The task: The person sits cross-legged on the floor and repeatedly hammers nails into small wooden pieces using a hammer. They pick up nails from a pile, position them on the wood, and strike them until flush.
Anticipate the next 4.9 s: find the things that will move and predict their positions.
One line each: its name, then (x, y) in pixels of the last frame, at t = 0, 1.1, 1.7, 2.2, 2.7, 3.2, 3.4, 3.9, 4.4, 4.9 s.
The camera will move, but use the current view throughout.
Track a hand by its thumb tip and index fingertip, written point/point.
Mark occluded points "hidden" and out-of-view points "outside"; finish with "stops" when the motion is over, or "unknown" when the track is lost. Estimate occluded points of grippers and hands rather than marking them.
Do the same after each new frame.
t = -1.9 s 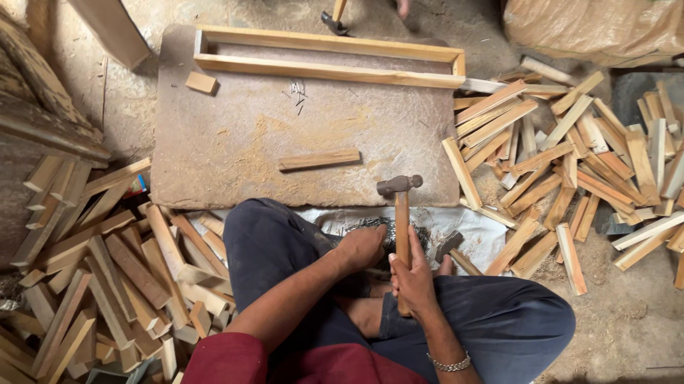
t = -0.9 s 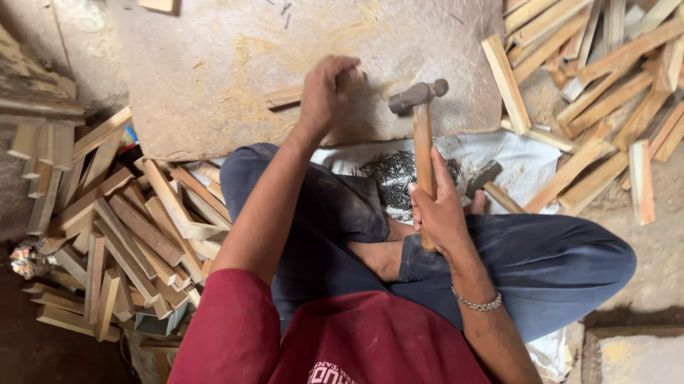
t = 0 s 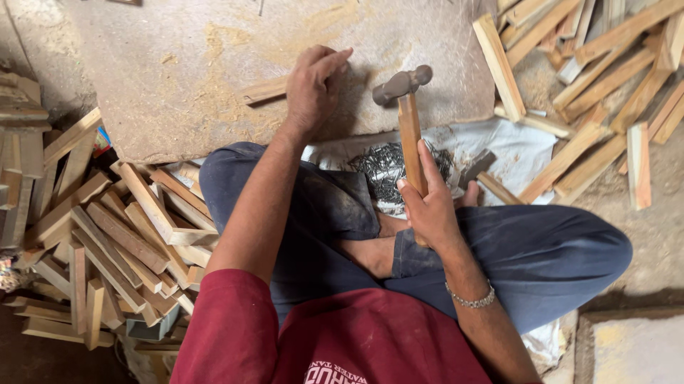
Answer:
ball-peen hammer with wooden handle: (410, 141) (368, 98) (394, 160) (375, 169) (379, 185) (394, 160) (396, 159) (391, 161) (399, 167) (379, 97)
short brown wooden strip: (294, 85) (286, 82) (281, 85) (396, 37) hidden hidden hidden hidden hidden outside
short pale and orange wooden strip: hidden hidden hidden hidden hidden hidden hidden (135, 128) (311, 67) (297, 70)
left hand: (340, 65)/(348, 55) (318, 67)/(295, 15) (319, 67)/(300, 18) (383, 54)/(371, 18) (439, 128)/(443, 96) (144, 190)/(125, 221) (150, 196)/(129, 202) (126, 125)/(130, 120) (313, 70)/(310, 69) (366, 172)/(370, 167)
right hand: (403, 175)/(429, 128) (373, 147)/(377, 103) (386, 187)/(413, 145) (360, 194)/(365, 176) (363, 194)/(365, 190) (379, 183)/(378, 169) (383, 183)/(381, 171) (384, 180)/(379, 161) (389, 189)/(388, 164) (371, 136)/(396, 104)

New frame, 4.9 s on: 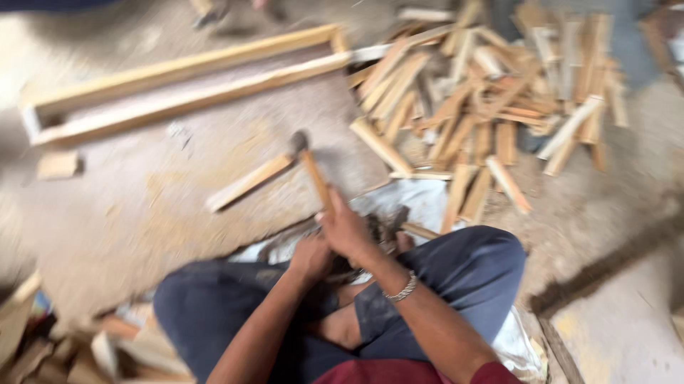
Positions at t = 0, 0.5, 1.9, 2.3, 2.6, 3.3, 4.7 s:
ball-peen hammer with wooden handle: (320, 187) (340, 216) (363, 219) (363, 220) (363, 220) (345, 202) (325, 196)
left hand: (331, 252)/(333, 247) (336, 248)/(328, 243) (291, 211)/(294, 204) (267, 162)/(270, 158) (267, 160)/(270, 159) (278, 163)/(274, 152) (271, 169)/(247, 139)
right hand: (322, 218)/(334, 188) (335, 243)/(342, 214) (357, 242)/(360, 235) (356, 242)/(355, 231) (357, 242)/(355, 229) (342, 229)/(343, 212) (330, 226)/(336, 200)

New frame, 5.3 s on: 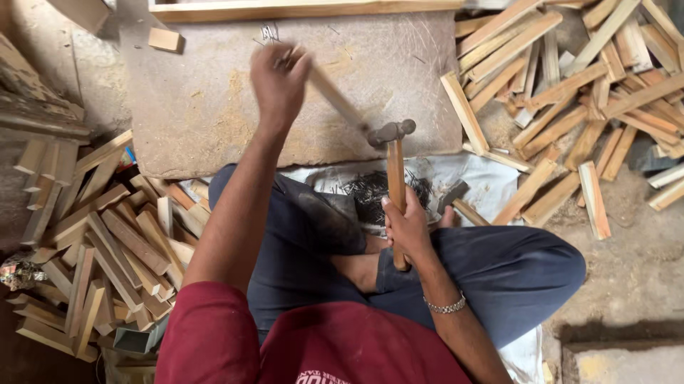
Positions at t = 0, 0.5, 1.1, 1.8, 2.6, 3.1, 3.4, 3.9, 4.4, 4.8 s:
ball-peen hammer with wooden handle: (395, 183) (397, 183) (396, 148) (410, 174) (409, 177) (409, 177) (409, 176) (396, 126) (402, 108) (389, 136)
short pale and orange wooden strip: (329, 92) (314, 107) (313, 98) stops
left hand: (306, 60)/(296, 56) (324, 110)/(325, 104) (380, 200)/(381, 195) (380, 200)/(381, 195) (341, 100)/(346, 98) (342, 91)/(349, 90) (347, 93)/(351, 90) (355, 99)/(341, 66) (345, 105)/(328, 60) (343, 105)/(330, 60)
right hand: (384, 201)/(388, 192) (383, 201)/(388, 190) (384, 172)/(404, 150) (394, 193)/(400, 182) (393, 194)/(397, 187) (394, 196)/(397, 188) (394, 196)/(397, 190) (386, 162)/(408, 135) (382, 144)/(409, 112) (378, 161)/(396, 144)

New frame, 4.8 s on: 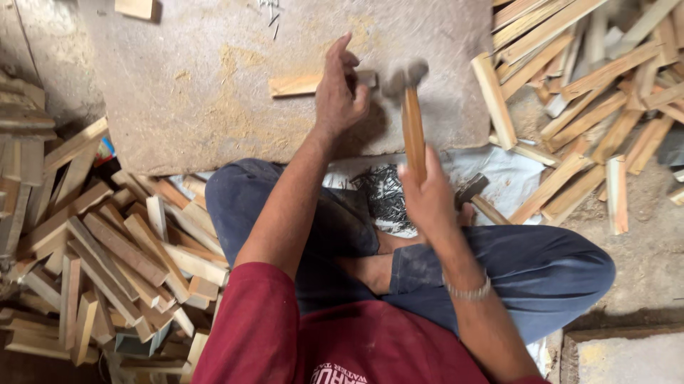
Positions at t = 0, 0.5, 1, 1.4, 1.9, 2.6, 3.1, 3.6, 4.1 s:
ball-peen hammer with wooden handle: (414, 133) (410, 193) (405, 222) (418, 186) (424, 189) (413, 191) stops
short pale and orange wooden strip: (323, 82) (326, 82) hidden hidden hidden (668, 57) stops
short whitish wooden strip: hidden hidden hidden hidden hidden (365, 47) (346, 108) (329, 104) (333, 103)
left hand: (355, 86)/(343, 35) (318, 79)/(328, 50) (609, 77)/(590, 19) (318, 116)/(310, 95) (171, 188)/(155, 188) (294, 61)/(290, 35) (299, 96)/(298, 95) (289, 88)/(275, 120) (337, 113)/(331, 91)
right hand: (400, 162)/(421, 143) (399, 203)/(398, 199) (394, 208)/(392, 201) (407, 195)/(407, 194) (415, 196)/(412, 182) (406, 200)/(402, 185) stops

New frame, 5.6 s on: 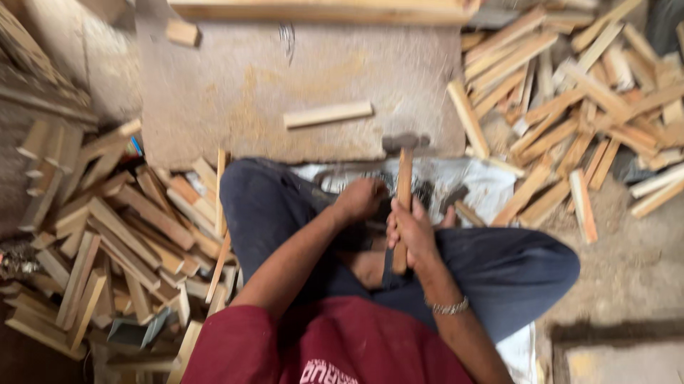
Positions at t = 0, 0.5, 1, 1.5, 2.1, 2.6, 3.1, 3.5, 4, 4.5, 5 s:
ball-peen hammer with wooden handle: (404, 194) (391, 145) (411, 183) (408, 185) (408, 185) (387, 136) (390, 129) (381, 140) (405, 188) stops
short whitish wooden strip: (328, 114) (328, 114) (328, 114) (314, 118) (316, 117) (317, 117) (319, 115) (318, 115) (325, 113) stops
left hand: (384, 195)/(384, 193) (383, 179)/(376, 178) (351, 129)/(355, 123) (342, 105)/(344, 104) (350, 106)/(353, 109) (359, 112)/(345, 81) (346, 113)/(334, 76) (348, 111)/(337, 78) (356, 106)/(367, 86) (285, 105)/(272, 111) (371, 206)/(373, 196)
right hand: (394, 202)/(395, 201) (381, 166)/(393, 141) (399, 199)/(401, 187) (395, 200)/(396, 190) (396, 200)/(399, 187) (380, 161)/(399, 132) (380, 154)/(400, 128) (377, 165)/(397, 139) (394, 202)/(397, 197) stops

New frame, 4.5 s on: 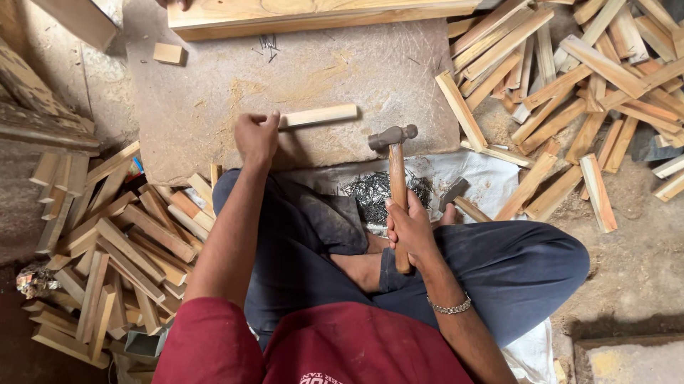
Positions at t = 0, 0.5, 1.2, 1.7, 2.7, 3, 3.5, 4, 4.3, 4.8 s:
ball-peen hammer with wooden handle: (398, 189) (398, 189) (401, 189) (400, 189) (400, 192) (400, 191) (398, 183) (384, 134) (383, 141) (420, 112)
left hand: (275, 112)/(263, 119) (369, 206)/(371, 196) (375, 180)/(371, 177) (351, 148)/(353, 145) (347, 106)/(351, 102) (348, 109)/(352, 104) (358, 112)/(358, 104) (359, 112)/(343, 79) (360, 113)/(342, 79) (340, 113)/(331, 78)
right hand: (387, 202)/(388, 197) (387, 202)/(388, 196) (390, 201)/(390, 194) (389, 203)/(391, 201) (389, 204)/(389, 202) (389, 203)/(389, 200) (388, 203)/(397, 187) (379, 164)/(396, 134) (377, 169)/(398, 139) (396, 155)/(422, 125)

